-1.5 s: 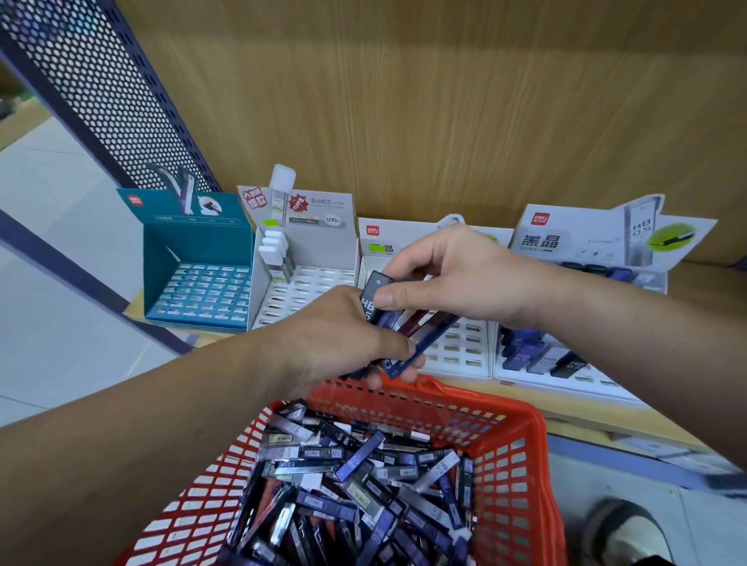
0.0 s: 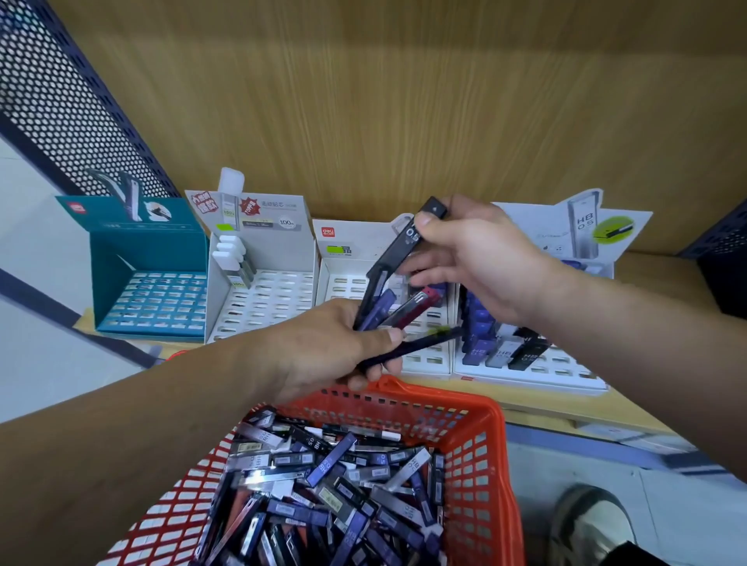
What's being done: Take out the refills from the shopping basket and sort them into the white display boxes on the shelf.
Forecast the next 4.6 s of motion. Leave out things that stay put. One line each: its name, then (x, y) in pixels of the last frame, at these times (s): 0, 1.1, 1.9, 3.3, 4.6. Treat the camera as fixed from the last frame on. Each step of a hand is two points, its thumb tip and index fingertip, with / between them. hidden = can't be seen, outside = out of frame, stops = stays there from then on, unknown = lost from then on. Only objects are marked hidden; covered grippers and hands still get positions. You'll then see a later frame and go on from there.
black HB refill case: (406, 239) (552, 297) hidden (571, 295) (571, 295)
purple refill case: (378, 310) (465, 300) (494, 305) (625, 289) (575, 308)
dark grey HB refill case: (368, 299) (452, 286) (477, 285) (475, 290) (489, 294)
long navy refill case: (409, 348) (494, 329) (511, 345) (502, 328) (517, 325)
long red refill case: (410, 309) (488, 296) (528, 287) (496, 293) (508, 292)
left hand: (401, 334)/(397, 347) (478, 316)/(483, 326) (507, 327)/(511, 337) (493, 319)/(501, 328) (497, 314)/(511, 324)
right hand: (414, 224)/(413, 230) (559, 280)/(553, 273) (500, 313)/(498, 307) (627, 231)/(598, 278) (581, 316)/(556, 309)

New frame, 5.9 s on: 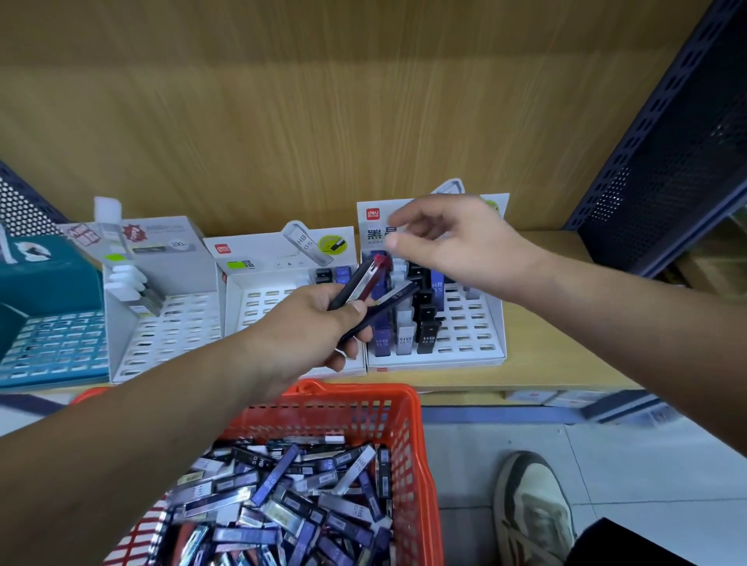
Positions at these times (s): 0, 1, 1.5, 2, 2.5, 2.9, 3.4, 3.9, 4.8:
dark grey HB refill case: (350, 285) (299, 241) (320, 271) (318, 296) (322, 304) hidden hidden hidden hidden
long navy refill case: (379, 309) (245, 354) (249, 333) (252, 334) (254, 331) (200, 328) (49, 352) outside (11, 288)
long red refill case: (369, 280) (236, 325) (237, 305) (240, 306) (242, 305) (180, 300) (10, 327) outside outside
left hand: (360, 302)/(372, 311) (229, 346)/(235, 366) (231, 327)/(247, 336) (233, 328)/(251, 336) (236, 327)/(253, 335) (175, 325)/(197, 332) (16, 360)/(61, 356) outside/(2, 353) outside/(28, 307)
right hand: (391, 240)/(390, 232) (291, 235)/(290, 242) (319, 265)/(326, 277) (319, 301)/(320, 297) (324, 302)/(321, 298) (239, 275)/(251, 298) (102, 318)/(106, 304) outside (12, 268)/(25, 261)

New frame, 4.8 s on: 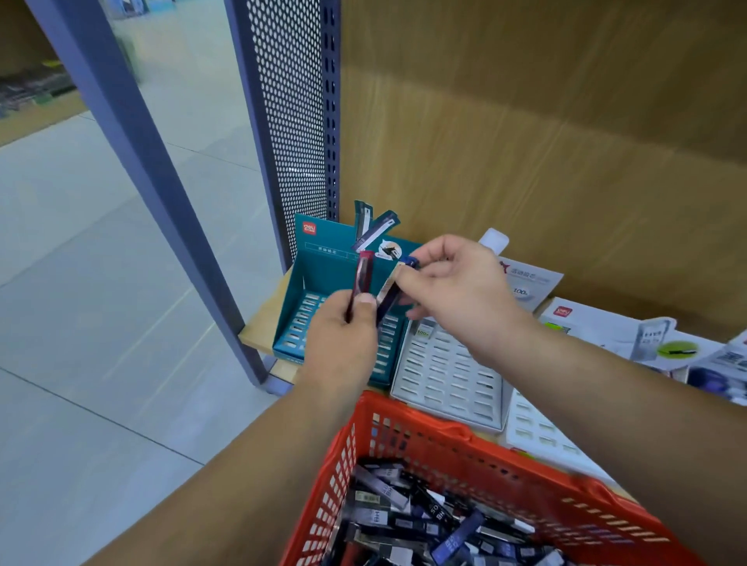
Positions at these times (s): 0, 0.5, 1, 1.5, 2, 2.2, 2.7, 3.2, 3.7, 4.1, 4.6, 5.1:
long navy refill case: (393, 289) (397, 286) (400, 296) (398, 303) stops
long red refill case: (361, 284) (330, 298) (357, 314) (362, 317) (359, 317) (360, 317) (360, 317) (371, 302) (378, 293) (377, 298) (378, 296) (384, 289)
left hand: (363, 290)/(378, 305) (332, 303)/(344, 323) (349, 336)/(358, 339) (351, 335)/(360, 337) (350, 337)/(358, 339) (351, 335)/(359, 338) (351, 335)/(360, 338) (358, 320)/(367, 307) (355, 357)/(338, 327) stops
right hand: (399, 271)/(410, 268) (400, 267)/(422, 273) (402, 277)/(410, 290) (409, 284)/(415, 288) (402, 277)/(414, 284) (405, 276)/(414, 286) (400, 281)/(414, 288) (387, 275)/(388, 281) (380, 271)/(378, 274) (379, 274)/(378, 278) (385, 273)/(389, 283) (393, 267)/(391, 268)

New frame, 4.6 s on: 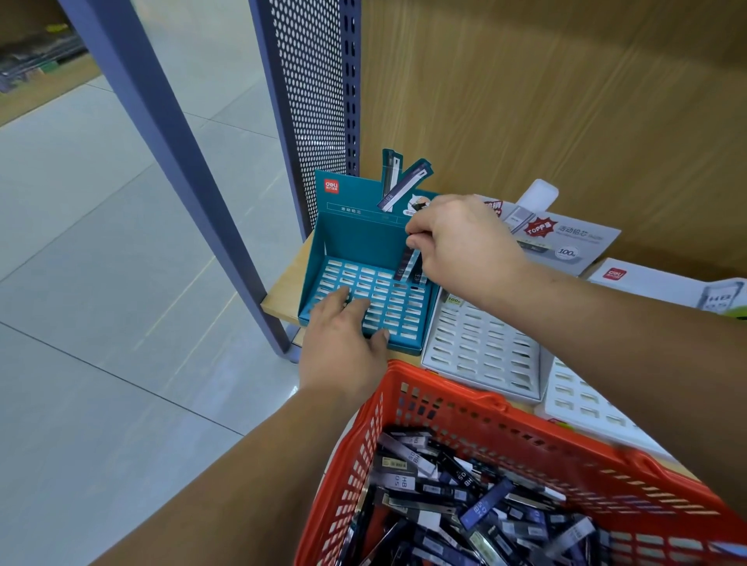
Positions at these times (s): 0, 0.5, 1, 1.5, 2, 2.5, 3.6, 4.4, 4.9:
long red refill case: (407, 260) (413, 252) (409, 268) (407, 257) (407, 257) (413, 260) (444, 273) stops
left hand: (382, 324)/(363, 291) (381, 324)/(362, 291) (383, 325)/(363, 293) (378, 329)/(369, 289) (451, 459)/(445, 408) (409, 278)/(401, 220) (439, 381)/(448, 365) outside/(457, 485) (422, 519)/(426, 432)
right hand: (414, 235)/(418, 246) (425, 227)/(422, 230) (414, 248)/(414, 249) (412, 266)/(430, 242) (527, 500)/(544, 516) (496, 328)/(495, 341) (500, 443)/(514, 444) outside/(475, 520) (508, 534)/(524, 469)

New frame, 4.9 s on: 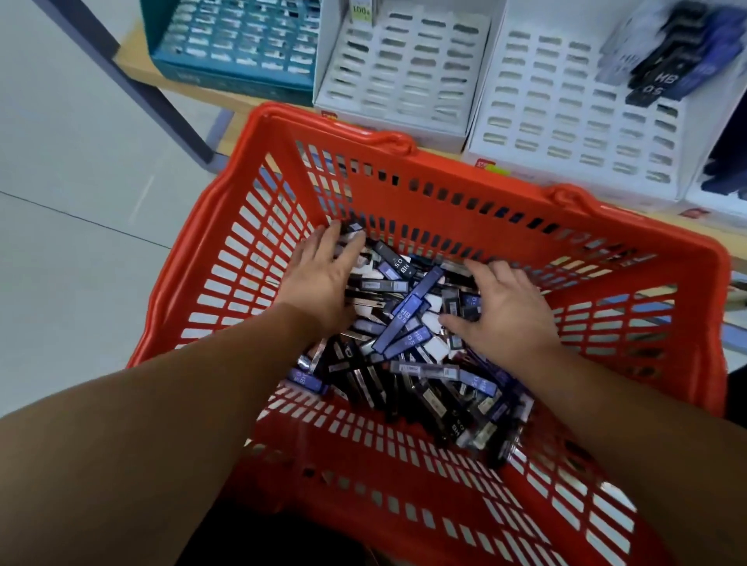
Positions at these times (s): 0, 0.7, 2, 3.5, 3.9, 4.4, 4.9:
bunch of assorted refill cases: hidden hidden (366, 295) hidden hidden outside outside
left hand: (358, 308)/(360, 226) (364, 304)/(343, 233) (375, 317)/(356, 284) unknown
right hand: (439, 312)/(467, 257) (428, 327)/(471, 285) (440, 315)/(468, 285) unknown

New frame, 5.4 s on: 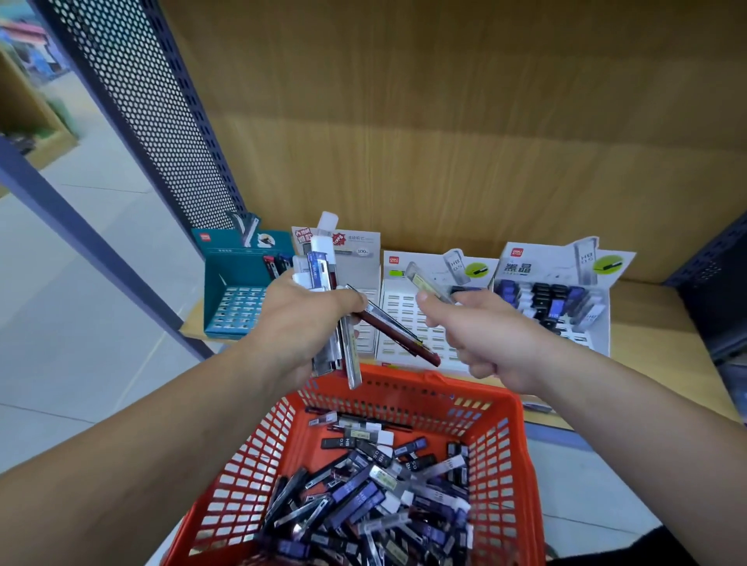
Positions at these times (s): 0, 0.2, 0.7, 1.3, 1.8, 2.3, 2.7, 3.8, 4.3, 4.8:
bunch of assorted refill cases: (322, 301) (332, 300) (360, 311) (369, 311) (325, 326) (275, 310) (246, 302) (234, 298) (240, 293) (261, 296)
bunch of dark red and black refill cases: (397, 330) (403, 335) (429, 359) (433, 335) (413, 364) (455, 328) (418, 278) (305, 276) (315, 268) (341, 256)
clear refill case with white cap: (430, 286) (421, 280) (416, 299) (431, 308) (396, 343) (362, 314) (355, 279) (296, 288) hidden hidden
clear refill case with white cap: (349, 349) (355, 348) (383, 363) (389, 363) (347, 378) (308, 358) (281, 346) (273, 312) (279, 307) (300, 259)
left hand: (365, 304)/(356, 282) (381, 305)/(370, 283) (407, 318)/(396, 297) (414, 319)/(406, 302) (386, 331)/(371, 331) (324, 310)/(314, 287) (293, 304)/(283, 292) (274, 270)/(265, 270) (277, 259)/(275, 265) (297, 281)/(289, 272)
right hand: (423, 291)/(428, 319) (433, 289)/(428, 317) (408, 319)/(400, 331) (426, 360)/(420, 344) (421, 384)/(412, 353) (409, 298)/(407, 318) (386, 265)/(385, 264) (307, 279)/(306, 280) (278, 286)/(279, 279) (304, 256)/(313, 249)

